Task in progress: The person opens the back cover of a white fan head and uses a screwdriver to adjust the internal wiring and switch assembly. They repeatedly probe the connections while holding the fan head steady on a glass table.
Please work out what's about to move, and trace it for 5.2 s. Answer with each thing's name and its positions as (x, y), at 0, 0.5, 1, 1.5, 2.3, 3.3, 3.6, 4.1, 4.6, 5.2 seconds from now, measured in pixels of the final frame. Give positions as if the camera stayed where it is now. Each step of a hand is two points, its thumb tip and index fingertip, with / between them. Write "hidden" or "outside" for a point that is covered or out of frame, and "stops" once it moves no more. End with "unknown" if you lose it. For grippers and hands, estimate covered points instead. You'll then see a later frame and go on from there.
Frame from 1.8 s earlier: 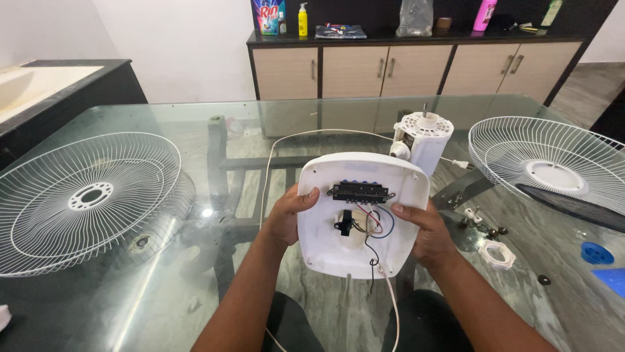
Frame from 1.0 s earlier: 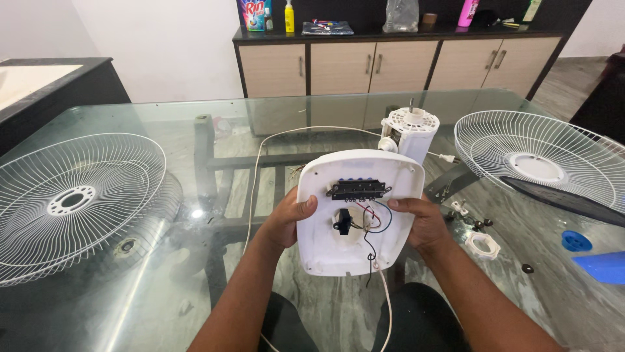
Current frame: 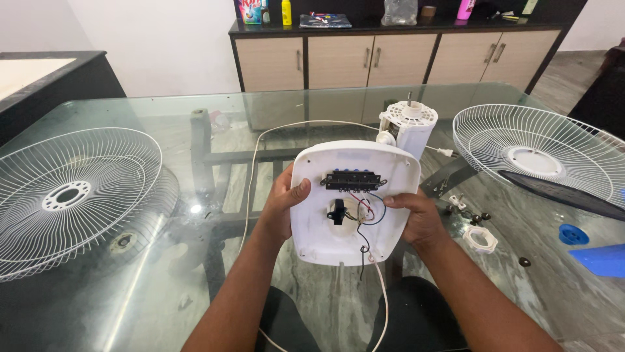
left hand: (306, 185)/(321, 161) (307, 183)/(322, 161) (310, 188)/(324, 163) (309, 188)/(328, 162) (311, 185)/(318, 150) (301, 181)/(315, 148) (305, 182)/(311, 146) (304, 181)/(321, 154) (300, 184)/(321, 156) (304, 179)/(301, 146)

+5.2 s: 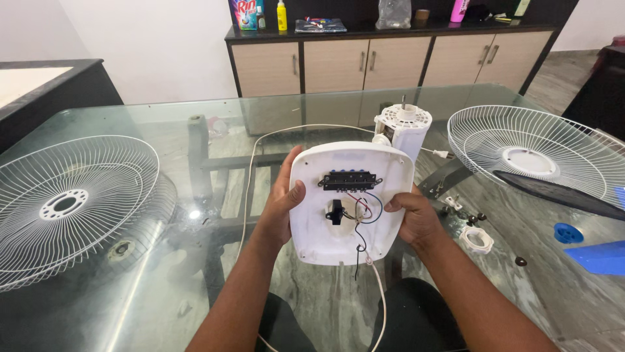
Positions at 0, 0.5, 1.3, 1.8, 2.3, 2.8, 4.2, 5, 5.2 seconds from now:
white fan base with switch assembly and wiring: (350, 203) (349, 202) (349, 205) (348, 202) (349, 203) (348, 204) (341, 189) (341, 184) (342, 183)
green-handled screwdriver: hidden hidden hidden hidden hidden hidden hidden (411, 175) (429, 173)
left hand: (301, 184)/(299, 152) (297, 185)/(312, 155) (296, 188)/(315, 158) (300, 184)/(307, 155) (299, 183)/(317, 159) (295, 186)/(318, 160) (303, 177)/(314, 170) (303, 174)/(307, 188) (304, 175)/(307, 188)
right hand: (392, 207)/(375, 174) (394, 210)/(372, 181) (392, 211)/(372, 184) (391, 210)/(375, 176) (393, 212)/(372, 183) (393, 214)/(371, 183) (371, 182)/(382, 174) (380, 177)/(380, 171) (397, 170)/(400, 158)

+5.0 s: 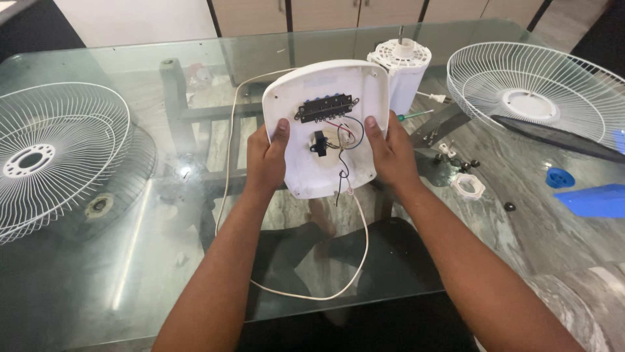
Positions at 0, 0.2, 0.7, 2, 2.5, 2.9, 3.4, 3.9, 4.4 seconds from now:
white fan base with switch assembly and wiring: (327, 129) (328, 128) (336, 128) (298, 108) (298, 113) (306, 109) (298, 107) (301, 108) (295, 108)
green-handled screwdriver: (404, 116) (424, 112) (464, 105) (312, 139) (307, 149) (297, 151) (297, 175) (294, 157) (313, 142)
left hand: (285, 119)/(291, 135) (285, 120)/(291, 136) (301, 137)/(304, 130) (269, 125)/(258, 110) (214, 122)/(232, 115) (233, 110)/(260, 136) (241, 109)/(264, 127) (246, 110)/(259, 138) (274, 116)/(269, 118)
right hand: (370, 120)/(371, 114) (389, 111)/(393, 97) (419, 112)/(408, 96) (315, 158)/(321, 115) (312, 149)/(306, 149) (299, 164)/(293, 139) (302, 183)/(291, 166) (295, 169)/(287, 146) (309, 147)/(308, 133)

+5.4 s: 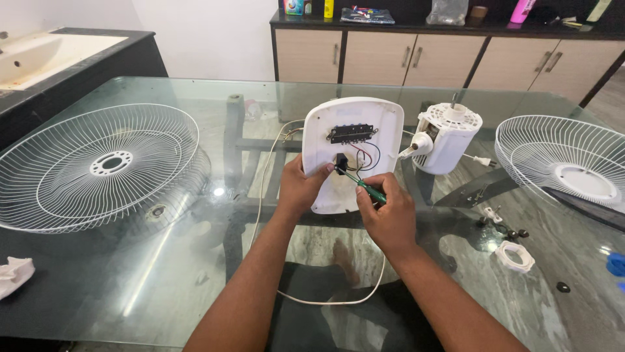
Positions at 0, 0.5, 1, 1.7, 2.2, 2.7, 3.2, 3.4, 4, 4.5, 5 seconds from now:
green-handled screwdriver: (362, 184) (362, 183) (362, 185) (363, 185) (371, 183) (379, 179) (379, 179) (378, 179) (376, 181) stops
left hand: (331, 166)/(323, 158) (333, 167)/(326, 158) (331, 171)/(326, 159) (335, 170)/(329, 158) (332, 173)/(329, 157) (334, 177)/(331, 158) stops
right hand: (360, 187)/(369, 184) (360, 187)/(368, 185) (359, 189)/(367, 185) (362, 182)/(363, 190) (371, 177)/(371, 187) (379, 175)/(378, 187) (379, 181)/(378, 184) (379, 177)/(379, 188) (377, 177)/(378, 187) (375, 182)/(376, 182) (373, 187)/(376, 181)

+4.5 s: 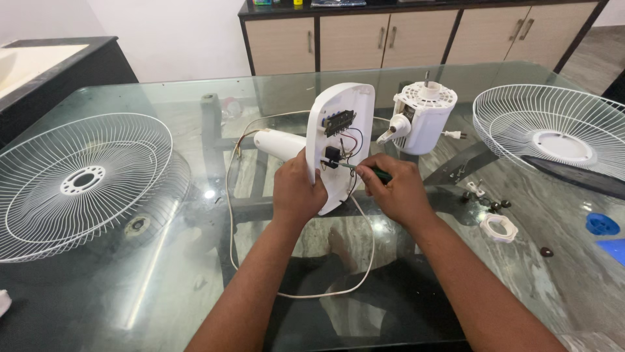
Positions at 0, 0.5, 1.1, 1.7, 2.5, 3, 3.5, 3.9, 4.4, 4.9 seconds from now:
white fan base with switch assembly and wiring: (337, 148) (336, 147) (337, 148) (340, 148) (346, 149) stops
left hand: (316, 172)/(313, 149) (316, 172)/(313, 150) (315, 170)/(312, 151) (317, 172)/(314, 155) (321, 175)/(319, 154) (322, 174)/(319, 157) (322, 174)/(319, 156) (323, 176)/(320, 158) stops

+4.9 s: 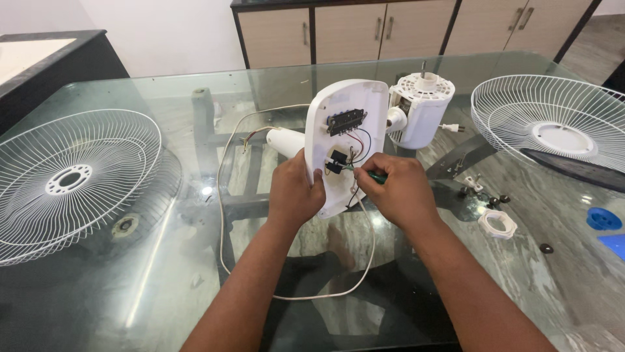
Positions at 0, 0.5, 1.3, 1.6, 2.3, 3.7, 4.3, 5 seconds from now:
right hand: (355, 173)/(362, 172) (354, 176)/(361, 172) (355, 171)/(361, 170) (356, 172)/(362, 168) (355, 169)/(361, 164) (369, 153)/(376, 154) (359, 160)/(366, 160) (358, 172)/(365, 166)

